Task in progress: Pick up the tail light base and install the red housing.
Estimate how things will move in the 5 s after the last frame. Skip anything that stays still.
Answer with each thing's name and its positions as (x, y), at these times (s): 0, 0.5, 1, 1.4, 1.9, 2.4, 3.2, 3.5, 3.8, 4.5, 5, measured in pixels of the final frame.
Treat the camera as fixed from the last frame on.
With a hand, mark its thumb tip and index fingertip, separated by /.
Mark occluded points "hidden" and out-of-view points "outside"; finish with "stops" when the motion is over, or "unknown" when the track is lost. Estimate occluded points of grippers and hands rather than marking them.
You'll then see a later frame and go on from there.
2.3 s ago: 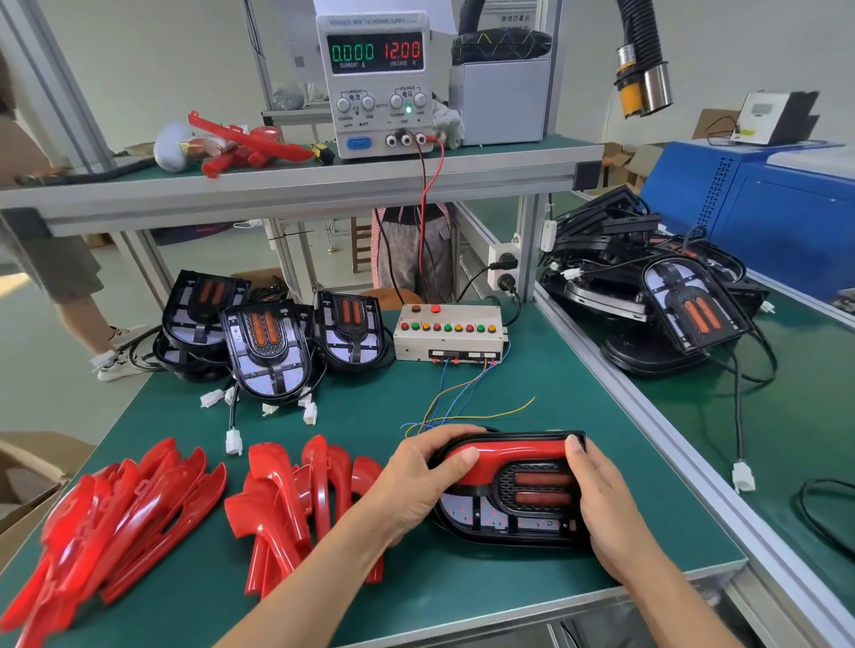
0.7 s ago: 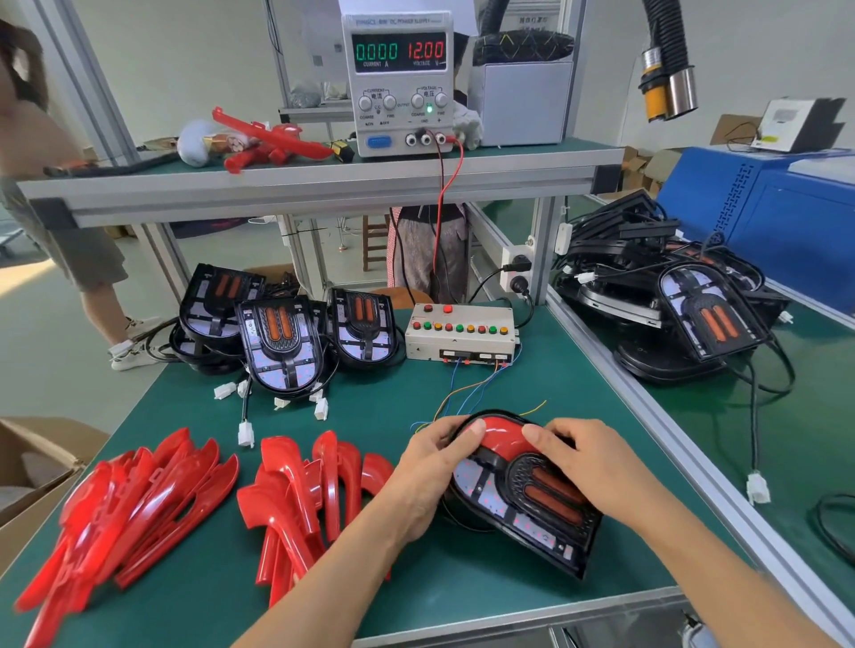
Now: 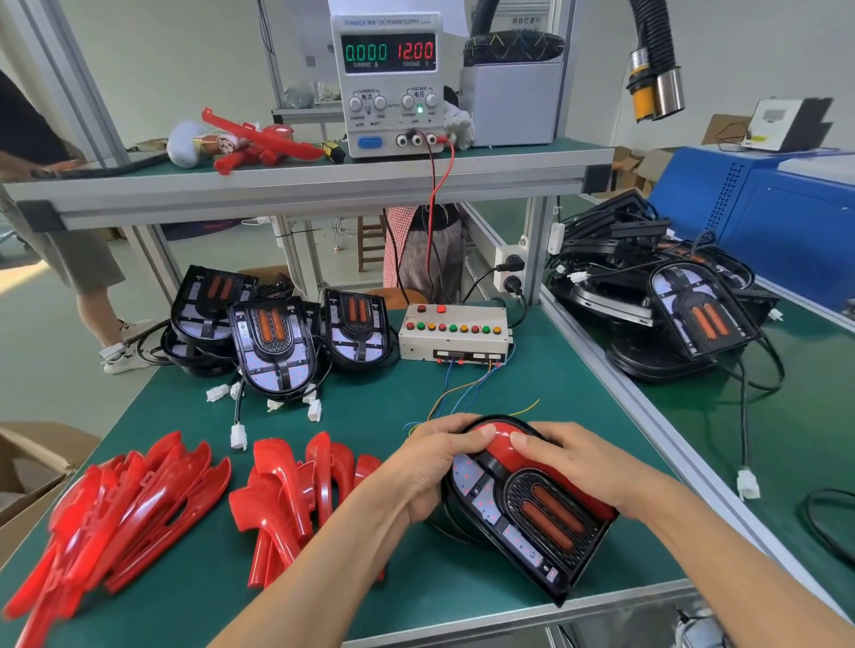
black tail light base: (530, 505) (524, 496) (524, 495) (525, 496) (526, 494) (530, 497) (528, 497) (527, 500) (531, 494) (524, 496) (512, 483)
curved red housing: (537, 461) (532, 454) (529, 456) (529, 452) (534, 454) (535, 457) (535, 457) (542, 456) (527, 435) (513, 429) (527, 439)
left hand: (495, 434)/(503, 431) (487, 417)/(503, 423) (485, 426)/(500, 422) (489, 423)/(502, 421) (486, 417)/(500, 427) (489, 423)/(503, 424) (489, 424)/(500, 425) (492, 419)/(502, 432) (495, 407)/(504, 422) (490, 424)/(498, 425) (469, 413)/(475, 421)
right hand: (513, 434)/(497, 450) (497, 412)/(506, 453) (491, 414)/(499, 452) (494, 411)/(503, 453) (486, 407)/(478, 440) (491, 411)/(476, 433) (491, 407)/(489, 443) (500, 400)/(484, 449) (503, 429)/(500, 438) (480, 430)/(480, 426) (570, 433)/(537, 451)

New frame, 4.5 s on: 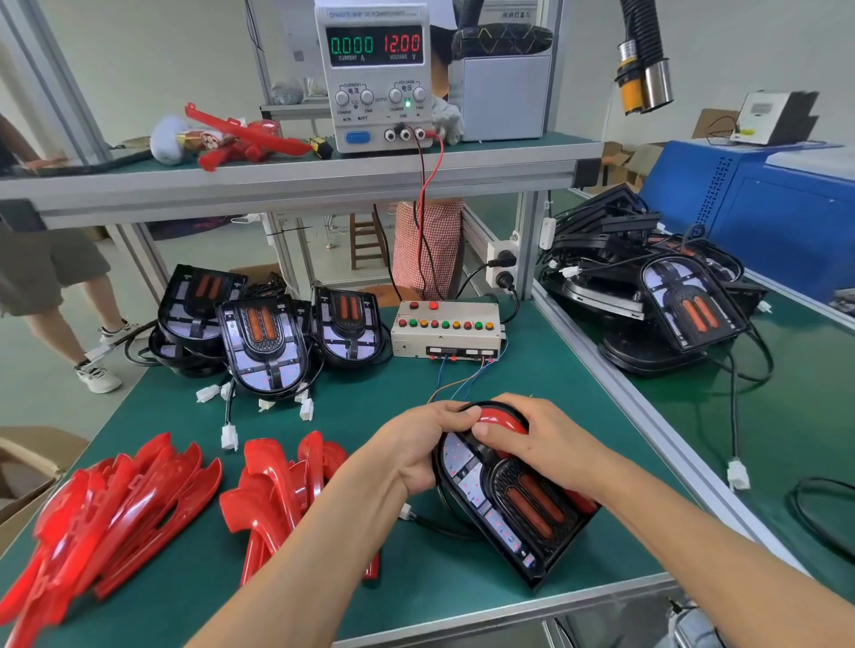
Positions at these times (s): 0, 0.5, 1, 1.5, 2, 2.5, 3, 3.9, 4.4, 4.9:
black tail light base: (517, 492) (505, 479) (505, 483) (510, 484) (508, 481) (508, 484) (530, 463) (515, 478) (521, 477) (534, 468)
curved red housing: (505, 425) (519, 435) (517, 438) (513, 435) (505, 429) (506, 430) (528, 419) (529, 433) (527, 433) (533, 425)
left hand: (482, 420)/(490, 421) (461, 410)/(468, 417) (456, 415)/(469, 432) (467, 404)/(476, 422) (471, 420)/(476, 415) (466, 423)/(472, 410) (478, 429)/(482, 416) (538, 429)/(511, 442) (545, 431)/(524, 418) (477, 430)/(478, 461)
right hand: (472, 427)/(472, 422) (561, 427)/(529, 446) (561, 467)/(535, 461) (532, 457)/(529, 435) (535, 439)/(531, 437) (535, 443)/(533, 435) (592, 409)/(544, 426) (553, 416)/(529, 429) (564, 417)/(536, 429) (603, 431)/(560, 435)

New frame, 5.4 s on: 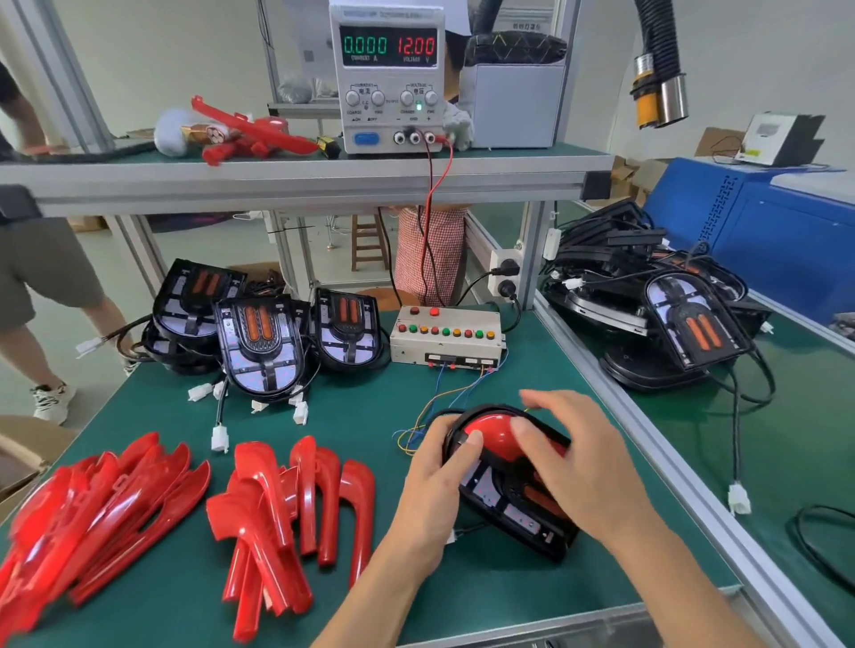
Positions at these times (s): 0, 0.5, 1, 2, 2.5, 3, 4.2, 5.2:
black tail light base: (516, 481) (518, 496) (498, 474) (499, 470) (497, 469) (492, 470) (493, 469) (491, 486)
curved red housing: (505, 436) (528, 459) (526, 462) (530, 465) (529, 463) (522, 466) (519, 449) (515, 451)
left hand: (484, 434)/(487, 423) (481, 418)/(480, 416) (505, 402)/(495, 407) (514, 412)/(497, 418) (511, 408)/(501, 414) (523, 404)/(500, 411) (513, 418)/(490, 409) (480, 413)/(475, 431)
right hand: (520, 425)/(513, 401) (475, 408)/(483, 438) (507, 403)/(492, 410) (517, 410)/(494, 405) (514, 406)/(495, 407) (509, 401)/(485, 409) (523, 435)/(505, 426) (526, 468)/(501, 477)

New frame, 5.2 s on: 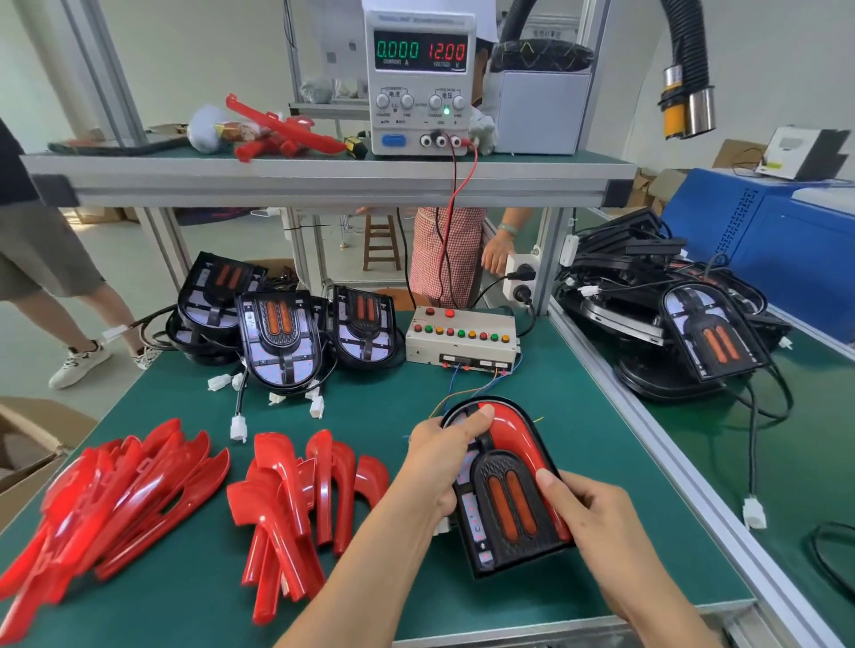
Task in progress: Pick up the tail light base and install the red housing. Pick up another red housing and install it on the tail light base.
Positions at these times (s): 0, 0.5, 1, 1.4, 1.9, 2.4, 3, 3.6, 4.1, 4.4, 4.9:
left hand: (496, 414)/(489, 431) (492, 431)/(460, 409) unknown
right hand: (541, 470)/(515, 477) (550, 471)/(534, 488) unknown

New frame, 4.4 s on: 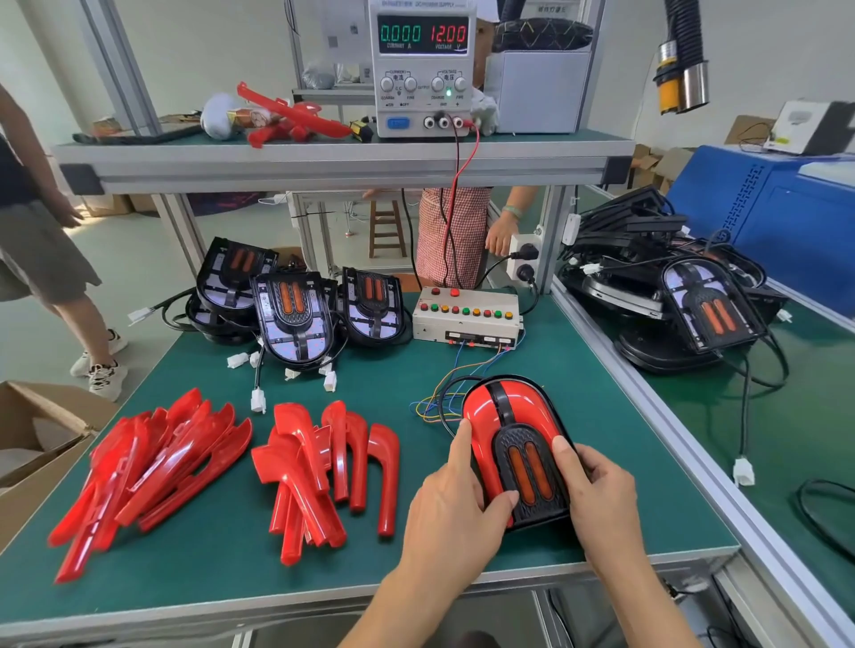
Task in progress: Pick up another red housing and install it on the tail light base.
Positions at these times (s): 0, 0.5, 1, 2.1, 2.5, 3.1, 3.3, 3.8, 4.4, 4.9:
black tail light base: (520, 454) (517, 454) (522, 450) (508, 410) (495, 405) (486, 416) (485, 417) (481, 416) (481, 417) (474, 419)
curved red housing: (540, 420) (538, 421) (543, 417) (524, 383) (508, 376) (500, 383) (499, 384) (496, 385) stops
curved red housing: (482, 430) (483, 430) (487, 428) (467, 403) (450, 404) (447, 418) (445, 419) (441, 421) (443, 421) (435, 423)
left hand: (514, 490)/(464, 411) (517, 494)/(466, 408) (505, 469)/(475, 406) (497, 441)/(451, 392) (468, 419)/(407, 382) (417, 385)/(446, 385) (414, 385)/(442, 384) (411, 389)/(436, 389) (420, 389)/(436, 380) (417, 390)/(428, 379)
right hand: (557, 440)/(540, 456) (558, 441)/(539, 454) (562, 438)/(542, 441) (489, 455)/(486, 460) (496, 467)/(487, 459) (491, 475)/(479, 476) (488, 468)/(477, 476) (486, 469)/(474, 470) (486, 469)/(473, 479) (487, 468)/(470, 483)

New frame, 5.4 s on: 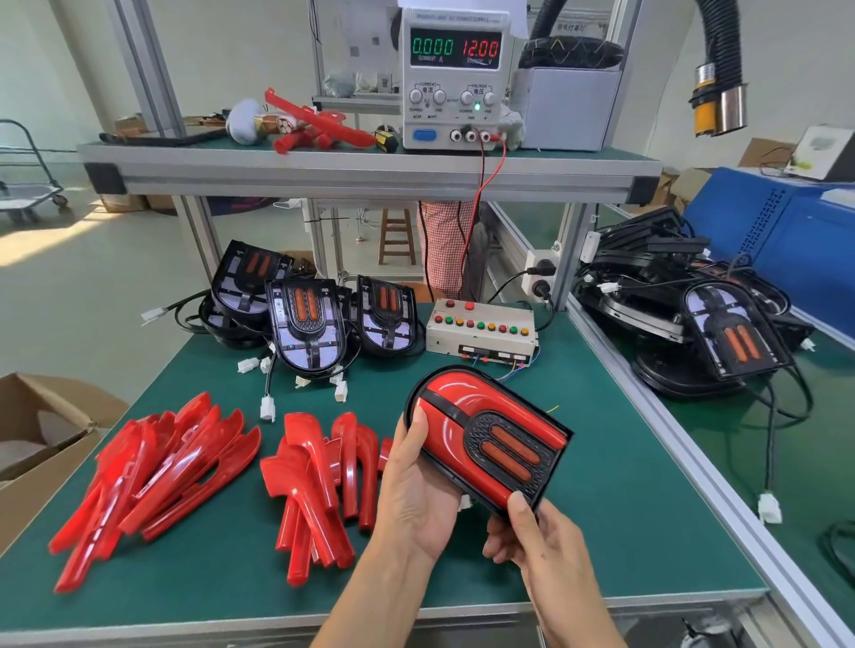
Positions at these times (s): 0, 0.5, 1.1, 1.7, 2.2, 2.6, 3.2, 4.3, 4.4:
black tail light base: (489, 440) (477, 442) (519, 476) (528, 473) (530, 476) (530, 475) (529, 477) (552, 460) (562, 452)
curved red housing: (506, 406) (494, 407) (545, 460) (557, 466) (558, 466) (557, 468) (558, 472) (586, 436) (594, 423)
curved red housing: (448, 441) (438, 444) (498, 474) (506, 460) (512, 458) (512, 459) (508, 458) (519, 434) (525, 426)
left hand: (431, 410)/(444, 400) (420, 405)/(435, 394) (501, 419)/(500, 400) (504, 430)/(519, 414) (509, 428)/(521, 418) (512, 428)/(523, 420) (502, 441)/(511, 432) (515, 448)/(523, 462) (527, 441)/(536, 456)
right hand: (511, 493)/(488, 498) (517, 485)/(540, 477) (486, 408)/(487, 401) (505, 421)/(498, 411) (505, 426)/(496, 412) (503, 420)/(500, 411) (501, 433)/(503, 411) (584, 413)/(569, 376) (593, 458)/(580, 424)

